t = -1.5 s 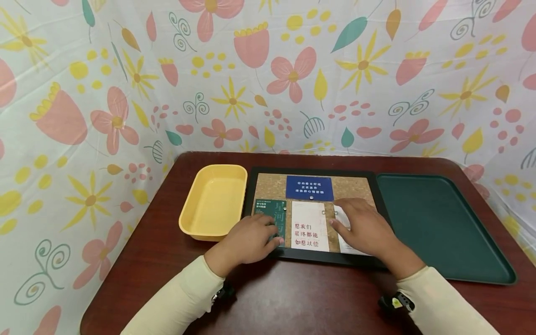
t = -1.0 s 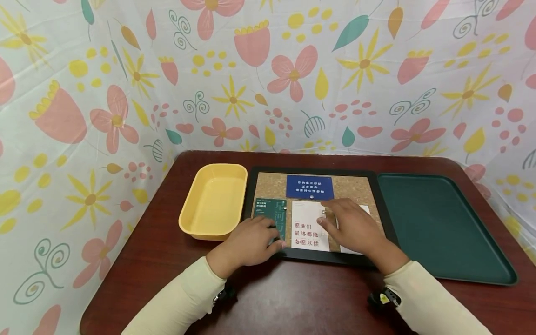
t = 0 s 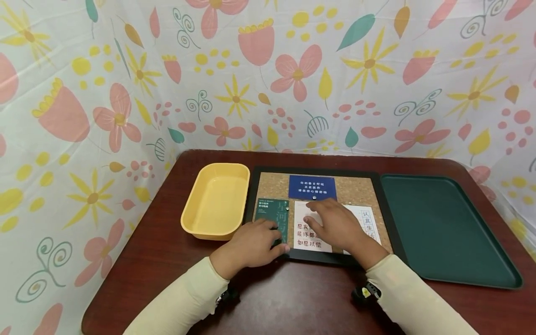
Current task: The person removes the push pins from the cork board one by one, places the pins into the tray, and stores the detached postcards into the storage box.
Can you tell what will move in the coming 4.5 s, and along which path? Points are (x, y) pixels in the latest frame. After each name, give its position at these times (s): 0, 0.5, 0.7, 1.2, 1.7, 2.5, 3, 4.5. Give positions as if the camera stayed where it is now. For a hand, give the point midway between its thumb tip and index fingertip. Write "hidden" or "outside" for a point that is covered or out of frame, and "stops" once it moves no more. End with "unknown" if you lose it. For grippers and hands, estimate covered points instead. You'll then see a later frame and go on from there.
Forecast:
right hand: (314, 212) (308, 212) (306, 212) (302, 210) (299, 210) stops

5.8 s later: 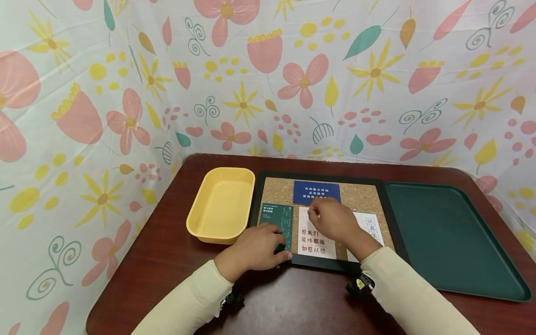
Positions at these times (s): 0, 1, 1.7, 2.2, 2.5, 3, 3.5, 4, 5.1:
small metal push pin: (309, 210) (324, 213) (337, 210) (343, 211) (346, 213) (352, 214) (357, 214) (363, 215) hidden
right hand: (319, 214) (335, 217) (348, 217) (353, 217) (357, 216) (362, 217) (367, 217) (373, 219) (388, 220)

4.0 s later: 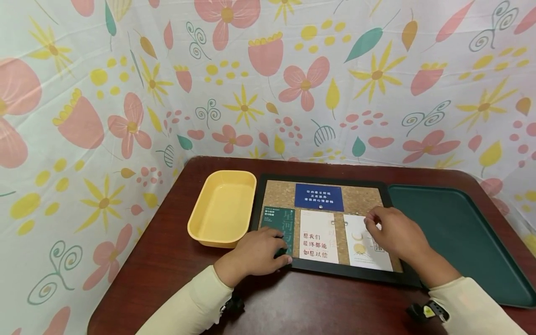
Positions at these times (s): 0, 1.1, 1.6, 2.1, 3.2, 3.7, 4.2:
right hand: (375, 222) (391, 223) (397, 225) (403, 224) (418, 228) (421, 229) (416, 230)

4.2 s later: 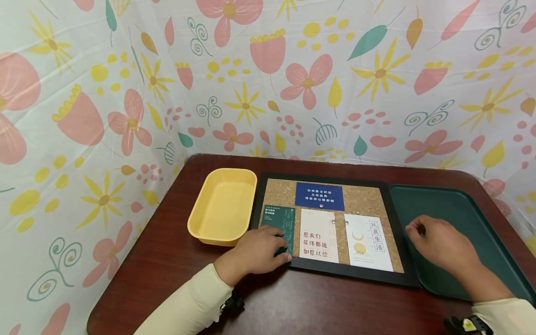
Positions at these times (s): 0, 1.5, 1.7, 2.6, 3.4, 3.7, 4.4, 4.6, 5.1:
right hand: (417, 231) (374, 231) (370, 232) (359, 229) (348, 229) (343, 230) (332, 231) (328, 231) (319, 232)

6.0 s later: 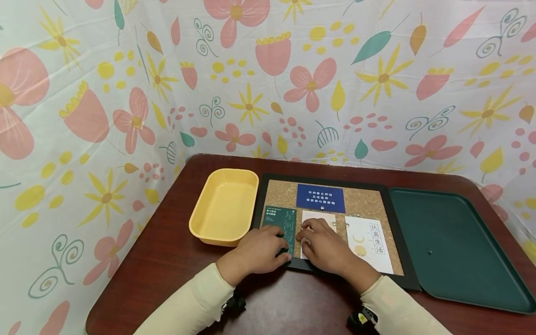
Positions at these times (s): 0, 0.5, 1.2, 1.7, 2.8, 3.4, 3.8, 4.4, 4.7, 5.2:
dark green postcard: (280, 227) (280, 227) (278, 226) (279, 226) (284, 223) (285, 221) (285, 221) (285, 217) (281, 216) (274, 213)
left hand: (298, 254) (296, 251) (295, 245) (295, 245) (243, 198) (208, 205) stops
right hand: (308, 241) (305, 243) (302, 239) (302, 239) (310, 233) (311, 233) (312, 232) (311, 229) (308, 228) (300, 226)

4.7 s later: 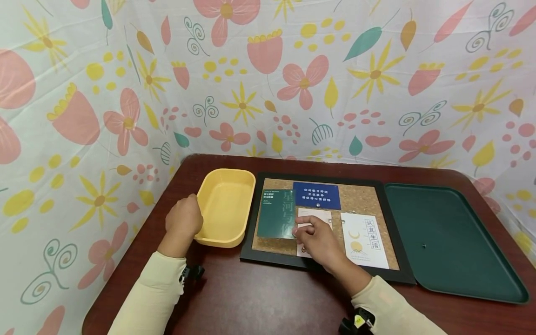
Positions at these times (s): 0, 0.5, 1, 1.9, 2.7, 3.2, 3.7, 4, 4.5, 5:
dark green postcard: (276, 214) (269, 212) (261, 212) (252, 213) (244, 211) (229, 218) stops
left hand: (204, 206) (203, 206) (203, 206) (204, 208) (203, 209) (203, 208) (203, 208) (203, 205) (205, 202) (231, 197)
right hand: (303, 226) (296, 224) (288, 224) (277, 225) (268, 222) (266, 222) (270, 226) (273, 226) (279, 226) (292, 222)

